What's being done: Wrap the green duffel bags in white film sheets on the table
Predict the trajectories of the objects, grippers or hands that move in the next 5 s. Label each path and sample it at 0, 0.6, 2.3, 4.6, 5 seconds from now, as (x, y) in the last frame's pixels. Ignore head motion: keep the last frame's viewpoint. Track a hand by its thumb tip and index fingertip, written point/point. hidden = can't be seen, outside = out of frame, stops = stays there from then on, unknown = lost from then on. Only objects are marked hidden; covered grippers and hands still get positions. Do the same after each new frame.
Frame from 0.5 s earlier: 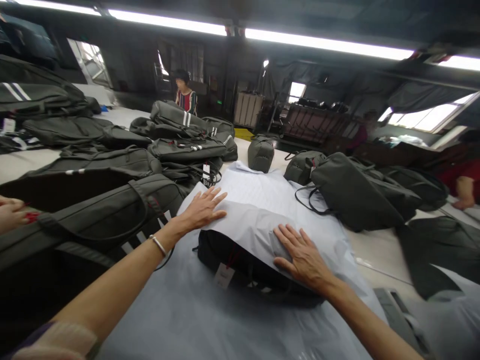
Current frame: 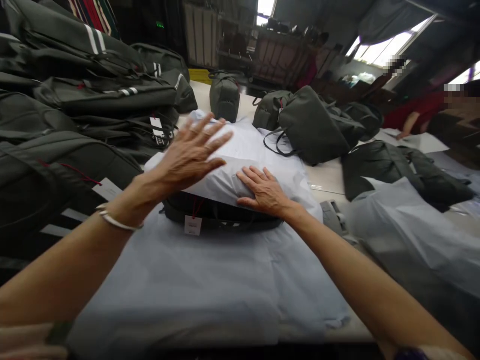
white film sheet: (225, 180) (240, 186) (214, 204) (206, 183) (207, 190)
left hand: (222, 162)/(226, 140) (243, 189)/(249, 171) (238, 198)/(248, 189) (119, 143)/(122, 147) (190, 155)/(189, 144)
right hand: (239, 201)/(237, 174) outside/(295, 357) (378, 312)/(378, 300) (273, 163)/(278, 161) (273, 158)/(277, 158)

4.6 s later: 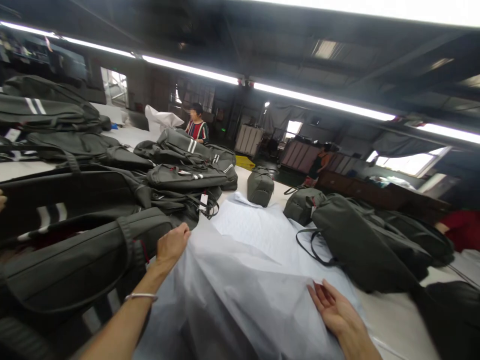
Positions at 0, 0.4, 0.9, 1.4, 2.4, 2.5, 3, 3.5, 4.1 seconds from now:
white film sheet: (244, 295) (239, 302) (257, 301) (253, 298) (287, 311) (297, 323) (297, 320) (292, 320) (299, 325)
left hand: (187, 229)/(186, 231) (242, 264)/(243, 250) (241, 246)/(234, 250) (234, 240)/(226, 240) (309, 331)/(310, 296) (309, 331)/(310, 295) (321, 336)/(311, 297) (320, 338)/(311, 295) (304, 284)/(293, 281)
right hand: (320, 286)/(328, 287) (323, 283)/(327, 284) (329, 289)/(334, 292) (310, 285)/(315, 293) outside outside (413, 356)/(398, 357) outside outside

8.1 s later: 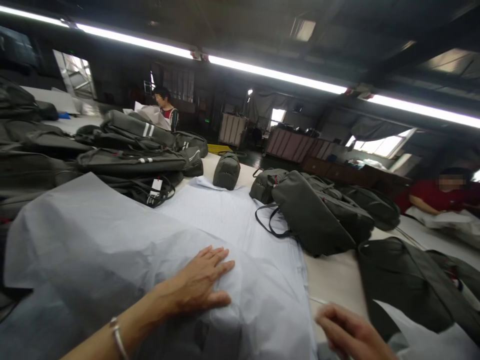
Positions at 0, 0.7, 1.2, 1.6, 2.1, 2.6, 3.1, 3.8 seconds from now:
white film sheet: (157, 275) (159, 253) (171, 250) (166, 254) (150, 269) (134, 267) (106, 255) (128, 266)
left hand: (227, 304)/(235, 264) (222, 290)/(233, 271) (223, 293)/(234, 270) (222, 289)/(233, 272) (228, 280)/(234, 270) (154, 246)/(163, 220) (105, 219)/(102, 216) (130, 283)/(152, 246)

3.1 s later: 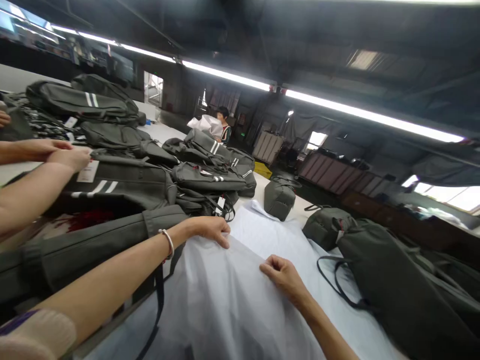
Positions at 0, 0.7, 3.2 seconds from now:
white film sheet: (229, 295) (243, 312) (277, 339)
left hand: (224, 251)/(219, 245) (254, 341)/(258, 292) (273, 303)/(264, 291)
right hand: (259, 268)/(264, 276) (266, 262)/(266, 259) outside

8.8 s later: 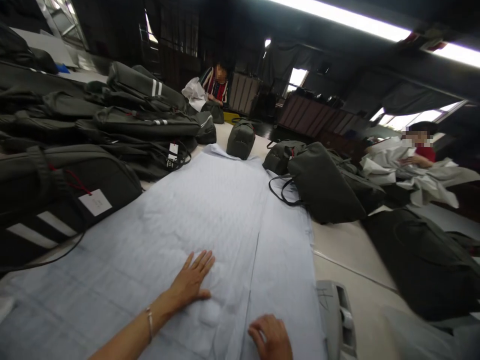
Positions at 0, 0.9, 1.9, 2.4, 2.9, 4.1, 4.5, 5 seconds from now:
white film sheet: (184, 245) (189, 234) (173, 246) (170, 261) (166, 256) (139, 283) (150, 262) (147, 256)
left hand: (210, 291)/(215, 259) (204, 256)/(200, 262) (119, 281)/(125, 290) outside (100, 333)/(109, 324) outside outside outside

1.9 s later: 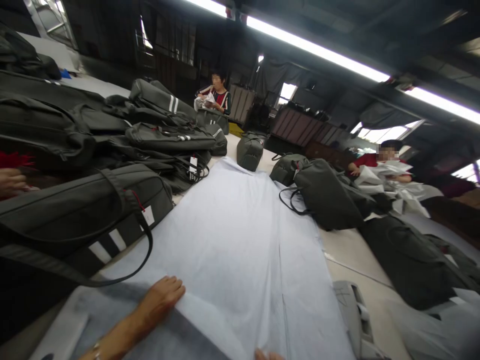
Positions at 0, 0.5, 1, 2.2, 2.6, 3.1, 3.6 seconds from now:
white film sheet: (214, 255) (208, 270) (212, 265) (209, 289) (214, 269) (209, 265) (209, 266)
left hand: (174, 290)/(179, 299) outside (173, 337)/(175, 330) outside outside outside outside

